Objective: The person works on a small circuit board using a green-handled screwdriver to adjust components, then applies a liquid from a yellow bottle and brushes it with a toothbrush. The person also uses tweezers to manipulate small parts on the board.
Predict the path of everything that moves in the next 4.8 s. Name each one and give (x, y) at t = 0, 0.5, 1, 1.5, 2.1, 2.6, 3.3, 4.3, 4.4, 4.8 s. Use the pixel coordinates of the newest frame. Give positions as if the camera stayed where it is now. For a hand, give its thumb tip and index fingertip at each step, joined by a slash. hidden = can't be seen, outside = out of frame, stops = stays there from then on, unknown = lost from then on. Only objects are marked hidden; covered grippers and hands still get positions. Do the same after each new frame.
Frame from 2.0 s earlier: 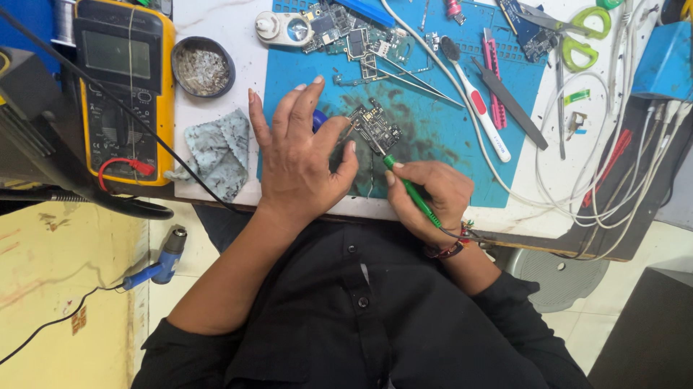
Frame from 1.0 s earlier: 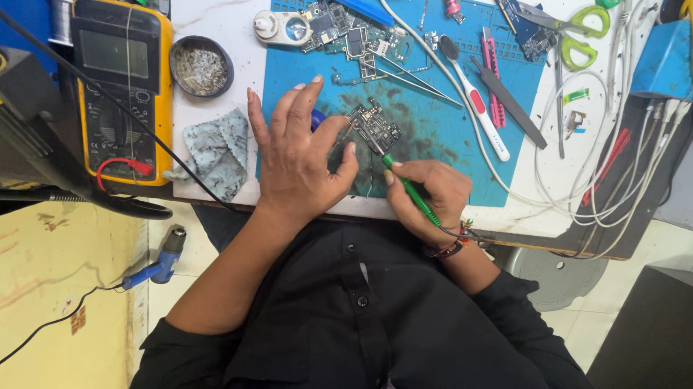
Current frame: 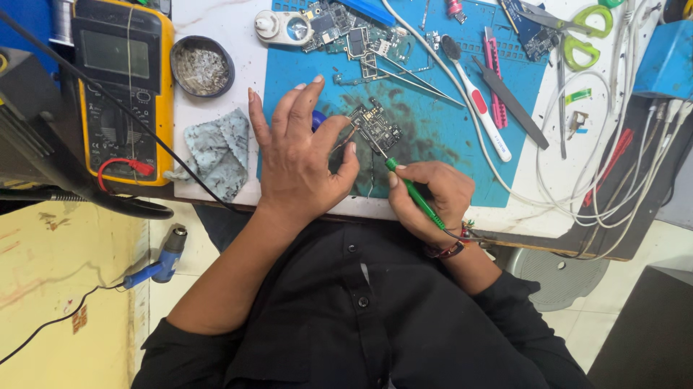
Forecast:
green-handled soldering iron: (409, 187) (408, 186) (418, 196) (471, 208) (684, 208) outside outside hidden hidden hidden
small circuit board: (376, 128) (376, 128) (376, 128) (376, 128) (387, 137) (389, 131) (389, 129) stops
red and white toothbrush: (478, 99) (478, 99) (478, 99) (478, 99) (478, 99) (478, 99) (478, 99) (492, 82) (489, 88) (487, 89)
round blue solder wick spool: (316, 122) (316, 121) (319, 126) (319, 137) (300, 101) stops
left hand: (352, 148)/(343, 123) (352, 148)/(342, 123) (338, 149)/(333, 121) (332, 155)/(321, 118) (376, 172)/(393, 132) (402, 156)/(401, 117) (401, 148)/(397, 110) (388, 164)/(397, 100) (387, 163)/(396, 101) (389, 163)/(391, 102)
right hand: (394, 174)/(401, 169) (393, 175)/(400, 168) (405, 181)/(413, 179) (455, 188)/(462, 186) (673, 213)/outside outside outside (497, 101)/(510, 90) (492, 104)/(504, 96) (498, 109)/(508, 103)

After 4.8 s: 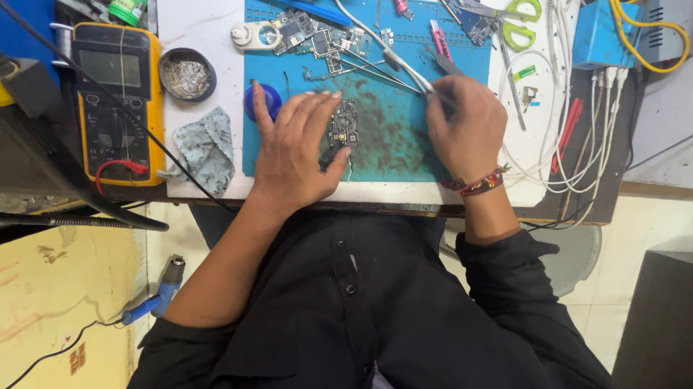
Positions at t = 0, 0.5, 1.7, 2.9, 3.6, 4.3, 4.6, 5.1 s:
red and white toothbrush: (427, 86) (403, 148) (428, 137) (390, 147) (393, 156) (441, 134) stops
left hand: (346, 152)/(336, 96) (343, 152)/(338, 98) (346, 148)/(327, 96) (346, 149)/(328, 99) (347, 153)/(327, 103) (343, 156)/(350, 136) (340, 155)/(349, 138) (343, 155)/(346, 144)
right hand: (433, 97)/(440, 90) (399, 159)/(386, 145) (423, 141)/(419, 134) (380, 153)/(359, 130) (380, 155)/(359, 136) (508, 328)/(522, 330) (522, 339)/(536, 343) (529, 355)/(543, 358)

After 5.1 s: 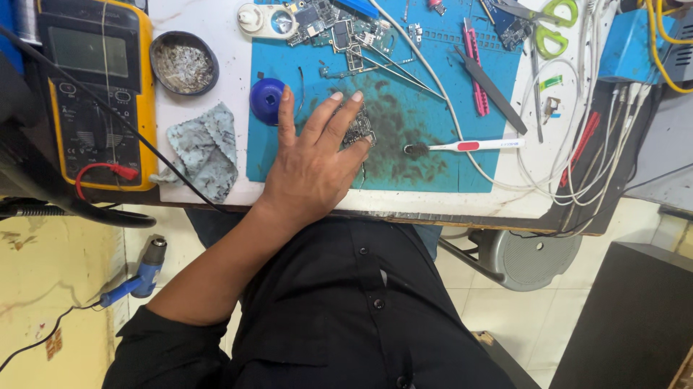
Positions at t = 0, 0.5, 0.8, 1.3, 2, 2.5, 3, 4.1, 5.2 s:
yellow squeeze bottle: hidden hidden hidden hidden (488, 247) (447, 80) (429, 101) (424, 124) hidden
left hand: (360, 157)/(363, 145) (357, 158)/(363, 145) (358, 158)/(363, 144) (357, 160)/(360, 149) (363, 157)/(360, 139) (361, 155)/(356, 134) (366, 155)/(354, 111) (362, 148)/(354, 101) (359, 153)/(353, 105)
right hand: (501, 335)/(512, 337) (504, 342)/(516, 343) (505, 342)/(517, 343) (505, 339)/(519, 340) (486, 268)/(490, 242) (406, 116)/(420, 100) (400, 139)/(457, 106) (442, 133)/(435, 112) outside

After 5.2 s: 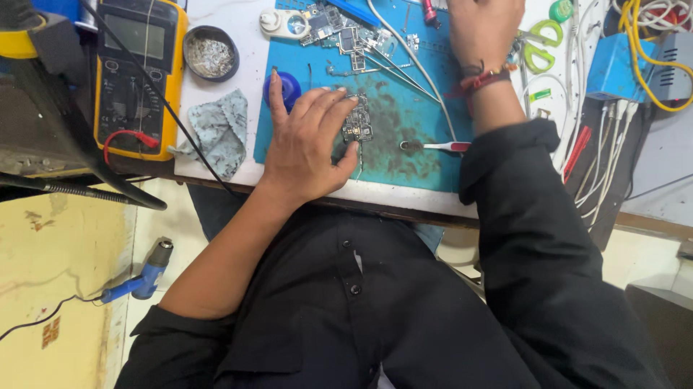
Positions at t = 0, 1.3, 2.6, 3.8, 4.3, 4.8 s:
small circuit board: (358, 119) (353, 122) (353, 122) (346, 127) (352, 126) (348, 130)
red and white toothbrush: (457, 146) (408, 160) (412, 161) (399, 139) (421, 164) (461, 133)
right hand: outside (374, 154)/(367, 136) (376, 152)/(365, 140) (364, 127)/(356, 115) (373, 148)/(370, 141) (443, 95)/(456, 81)

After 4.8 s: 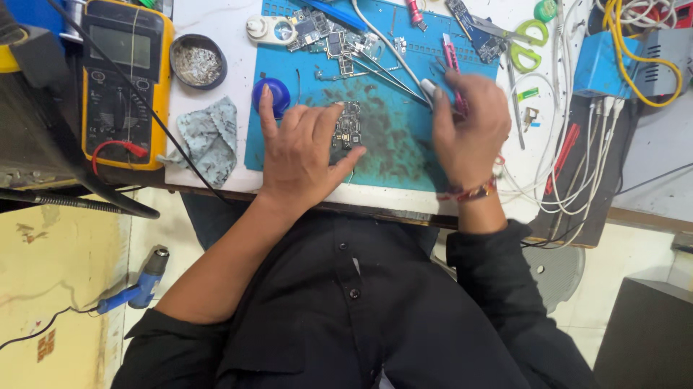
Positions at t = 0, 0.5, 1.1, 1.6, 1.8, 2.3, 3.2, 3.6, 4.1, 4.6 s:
red and white toothbrush: (460, 125) (441, 100) stops
yellow squeeze bottle: hidden hidden (403, 130) (398, 130) (430, 114) hidden hidden hidden hidden hidden
metal tweezers: (393, 81) (393, 81) (393, 81) (393, 81) (393, 81) (393, 81) (441, 114) (403, 159) stops
left hand: (362, 151)/(339, 105) (355, 145)/(341, 108) (340, 144)/(343, 109) (340, 144)/(345, 110) (339, 146)/(344, 113) (342, 146)/(341, 110) (347, 152)/(337, 125) (348, 145)/(337, 120) stops
right hand: (441, 89)/(454, 74) outside (408, 145)/(403, 116) (410, 143)/(402, 116) (422, 128)/(438, 97) (443, 3)/outside (446, 100)/(451, 105) (378, 149)/(383, 133) stops

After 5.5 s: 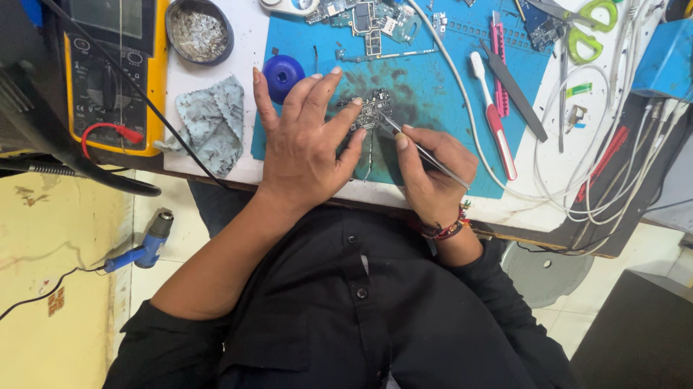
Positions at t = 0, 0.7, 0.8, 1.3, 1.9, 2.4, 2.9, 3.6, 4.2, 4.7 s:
left hand: (364, 133)/(356, 104) (359, 133)/(357, 105) (351, 129)/(358, 104) (339, 129)/(360, 100) stops

